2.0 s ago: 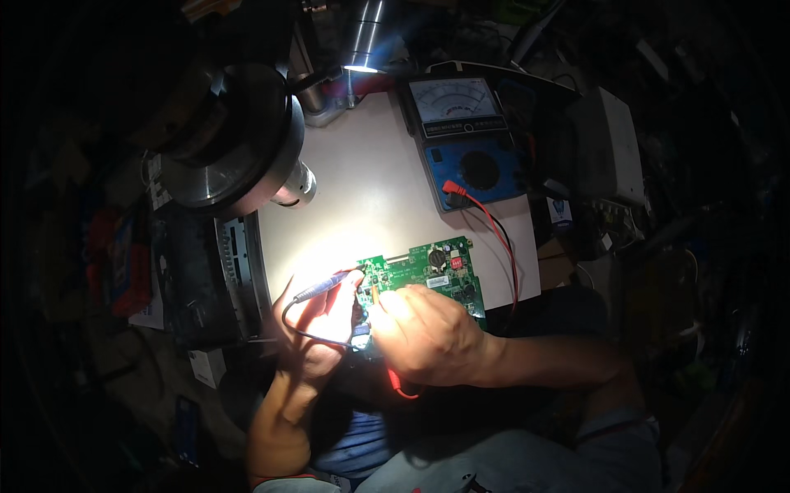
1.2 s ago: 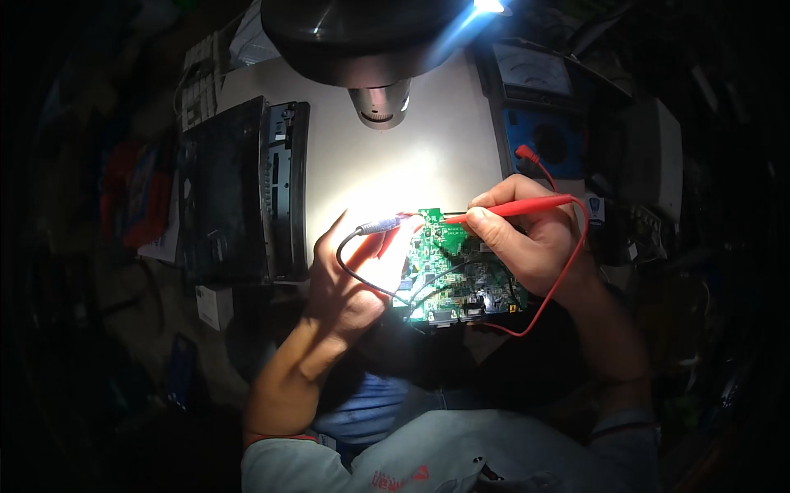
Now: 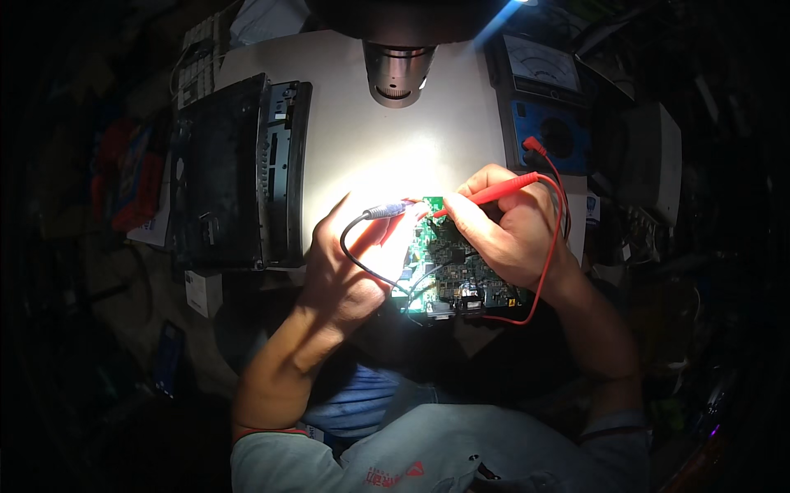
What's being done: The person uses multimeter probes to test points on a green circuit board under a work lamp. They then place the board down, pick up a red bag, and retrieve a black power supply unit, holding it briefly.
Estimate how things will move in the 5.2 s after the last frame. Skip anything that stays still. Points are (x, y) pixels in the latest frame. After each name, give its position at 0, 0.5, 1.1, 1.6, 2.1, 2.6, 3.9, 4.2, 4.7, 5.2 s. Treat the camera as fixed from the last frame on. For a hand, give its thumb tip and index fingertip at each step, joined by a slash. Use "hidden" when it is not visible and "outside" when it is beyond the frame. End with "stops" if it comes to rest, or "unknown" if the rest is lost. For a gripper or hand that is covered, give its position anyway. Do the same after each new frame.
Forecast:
red multimeter probe: (491, 194) (495, 199) (493, 204) (477, 205) (484, 206) (556, 219) (491, 240) stops
black multimeter probe: (388, 211) (390, 211) (383, 213) (367, 213) (367, 218) (345, 262) (353, 267) (356, 264) (364, 264) (360, 275)
left hand: (409, 223)/(409, 200) (412, 220)/(414, 200) (409, 215)/(409, 201) (396, 218)/(396, 205) (398, 217)/(398, 205) (379, 231)/(386, 203) (396, 324)/(388, 221) (385, 321)/(389, 218) (397, 312)/(400, 228) (399, 324)/(402, 235)
right hand: (454, 209)/(463, 207) (455, 219)/(459, 211) (453, 217)/(461, 209) (445, 221)/(460, 216) (448, 216)/(460, 214) (506, 211)/(506, 194) (471, 324)/(473, 240) (467, 322)/(472, 242) (465, 324)/(474, 245) (473, 330)/(475, 242)

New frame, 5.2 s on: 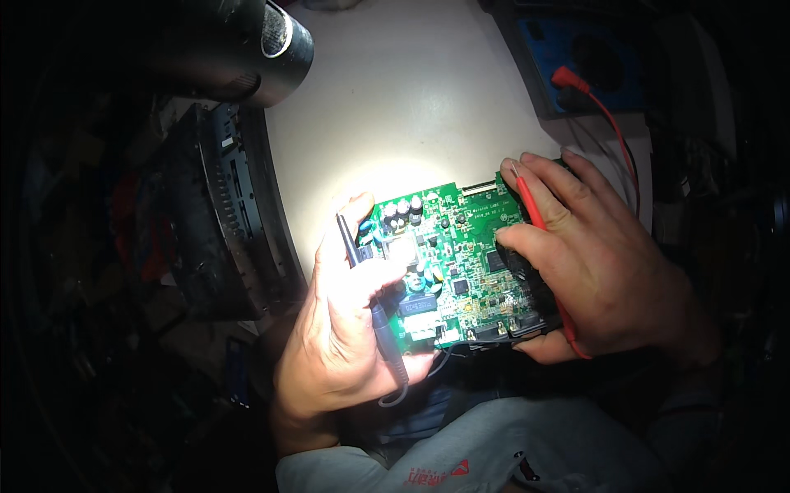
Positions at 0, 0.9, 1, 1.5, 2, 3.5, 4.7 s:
red multimeter probe: (538, 224) (537, 227) (537, 225) (538, 227) (538, 228) (530, 241) (525, 238)
left hand: (435, 341)/(406, 251) (427, 346)/(403, 267) (426, 348)/(403, 267) (431, 352)/(405, 270) (431, 351)/(405, 270) (422, 338)/(410, 270) (419, 354)/(397, 280)

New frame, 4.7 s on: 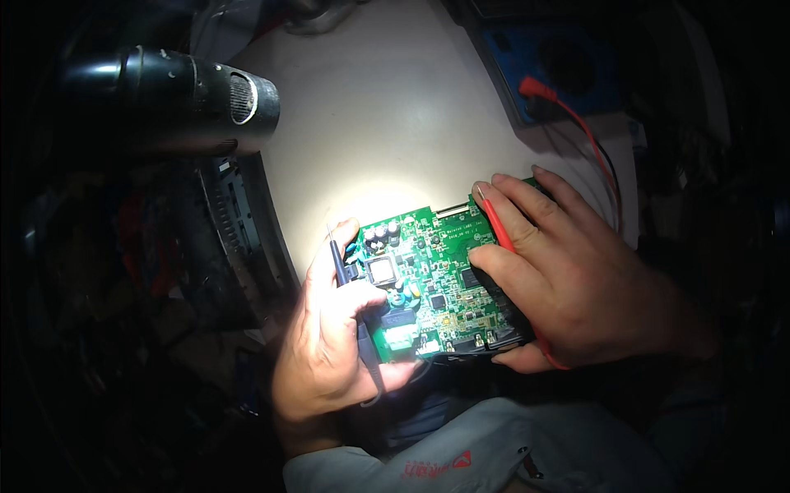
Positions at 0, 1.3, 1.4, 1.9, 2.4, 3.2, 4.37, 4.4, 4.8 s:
red multimeter probe: (506, 244) (512, 245) (511, 245) (512, 241) (513, 241) (533, 228) (459, 368) (457, 365) (437, 340)
black multimeter probe: (353, 306) (363, 305) (363, 306) (359, 302) (359, 299) (354, 286) (361, 300) stops
left hand: (412, 356)/(384, 287) (412, 345)/(388, 283) (413, 344)/(388, 282) (412, 341)/(386, 278) (410, 342)/(388, 275) (417, 338)/(403, 283) (414, 300)/(362, 259) stops
right hand: (502, 356)/(491, 255) (506, 350)/(495, 249) (504, 347)/(495, 248) (499, 351)/(497, 244) (492, 362)/(496, 242) (503, 261)/(495, 209) (462, 320)/(430, 292) (458, 318)/(427, 290) (439, 306)/(444, 295)

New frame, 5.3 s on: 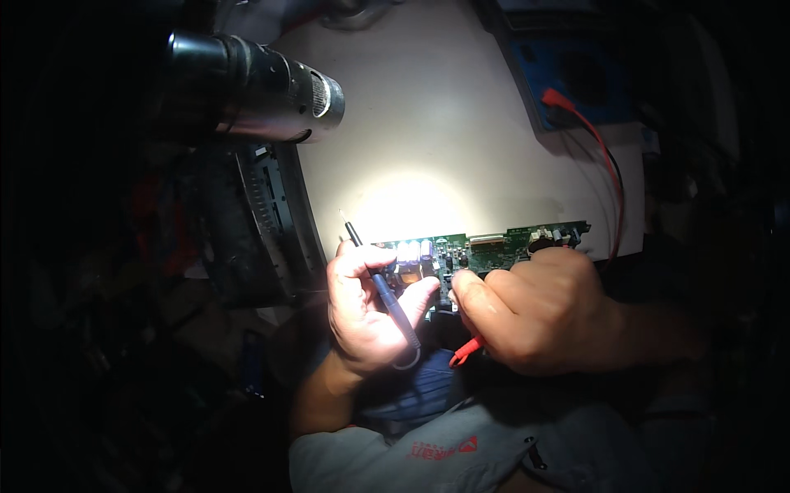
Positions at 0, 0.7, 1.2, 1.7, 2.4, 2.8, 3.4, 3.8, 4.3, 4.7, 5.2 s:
red multimeter probe: (472, 348) (469, 361) (524, 302) (527, 297) stops
left hand: (435, 288)/(388, 253) (432, 290)/(382, 269) (430, 288)/(381, 269) (433, 285)/(386, 267) stops
right hand: (478, 306)/(479, 289) (478, 322)/(470, 296) (440, 394)/(496, 371) (436, 391)/(494, 366) stops

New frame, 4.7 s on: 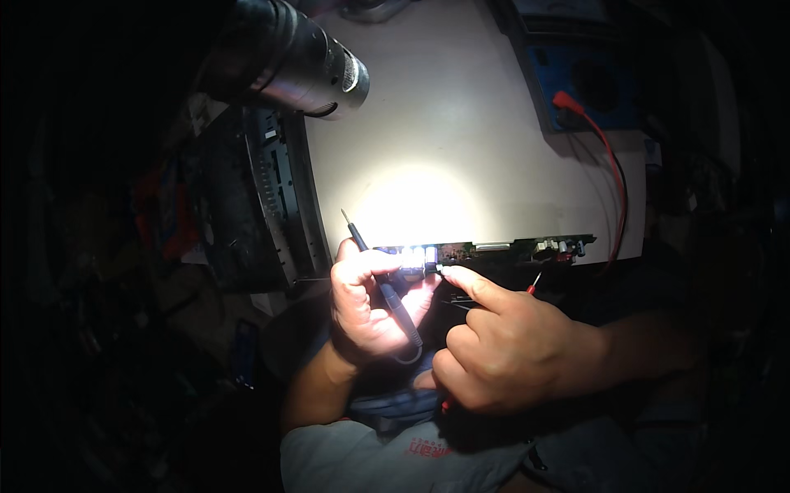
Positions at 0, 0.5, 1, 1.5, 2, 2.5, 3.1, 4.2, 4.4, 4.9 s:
red multimeter probe: (531, 290) (530, 292) (529, 292) (533, 291) (528, 290) (533, 290) (531, 290) (537, 306) (561, 265) (554, 219)
left hand: (433, 279)/(390, 255) (432, 280)/(391, 256) (432, 280)/(392, 256) (434, 281)/(391, 256) (434, 280)/(390, 256) (435, 280)/(393, 255) (433, 280)/(393, 255) (442, 277)/(401, 231) (443, 274)/(402, 224) (423, 268)/(395, 219)
right hand: (432, 382)/(487, 362) (431, 380)/(489, 362) (431, 384)/(488, 365) (430, 388)/(492, 364) (427, 385)/(486, 362) (428, 380)/(486, 362) (428, 378)/(486, 360) (515, 282)/(551, 259) (540, 253)/(553, 220) (539, 197)/(544, 192)

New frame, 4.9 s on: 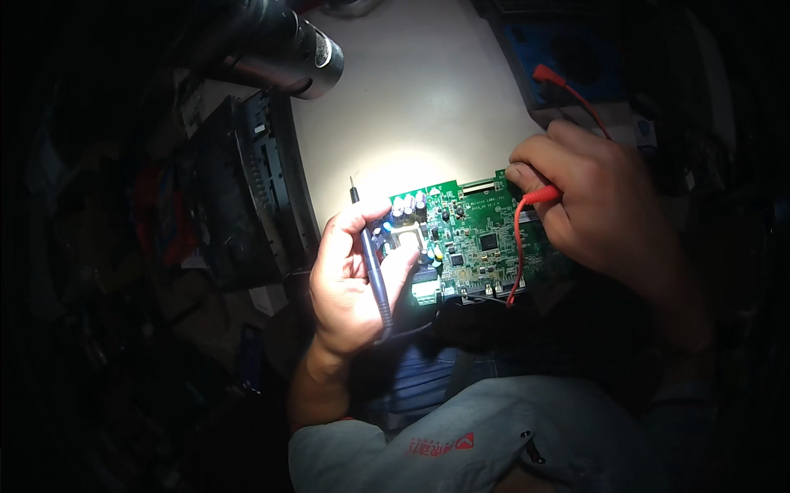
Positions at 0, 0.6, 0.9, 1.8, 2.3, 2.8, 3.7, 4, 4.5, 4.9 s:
green circuit board: (475, 240) (468, 234) (469, 233) (469, 242) (469, 241) (458, 204) (462, 192) stops
red multimeter probe: (543, 195) (534, 187) (532, 188) (532, 183) (531, 182) (522, 192) (580, 396) (751, 185) hidden hidden
black multimeter probe: (372, 261) (358, 253) (357, 251) (347, 256) (348, 253) (366, 215) (531, 373) (730, 162) hidden hidden
left hand: (414, 253)/(383, 205) (411, 241)/(368, 185) (408, 241)/(360, 184) (407, 243)/(364, 176) (405, 237)/(363, 177) (396, 194)/(357, 150) (538, 356)/(546, 324) (556, 272)/(555, 196) (529, 248)/(547, 213) (505, 245)/(521, 212)
right hand: (525, 173)/(531, 169) (519, 170)/(520, 151) (522, 175)/(522, 151) (538, 177)/(519, 147) (537, 177)/(517, 145) (522, 177)/(512, 135) (538, 391)/(544, 383) unknown

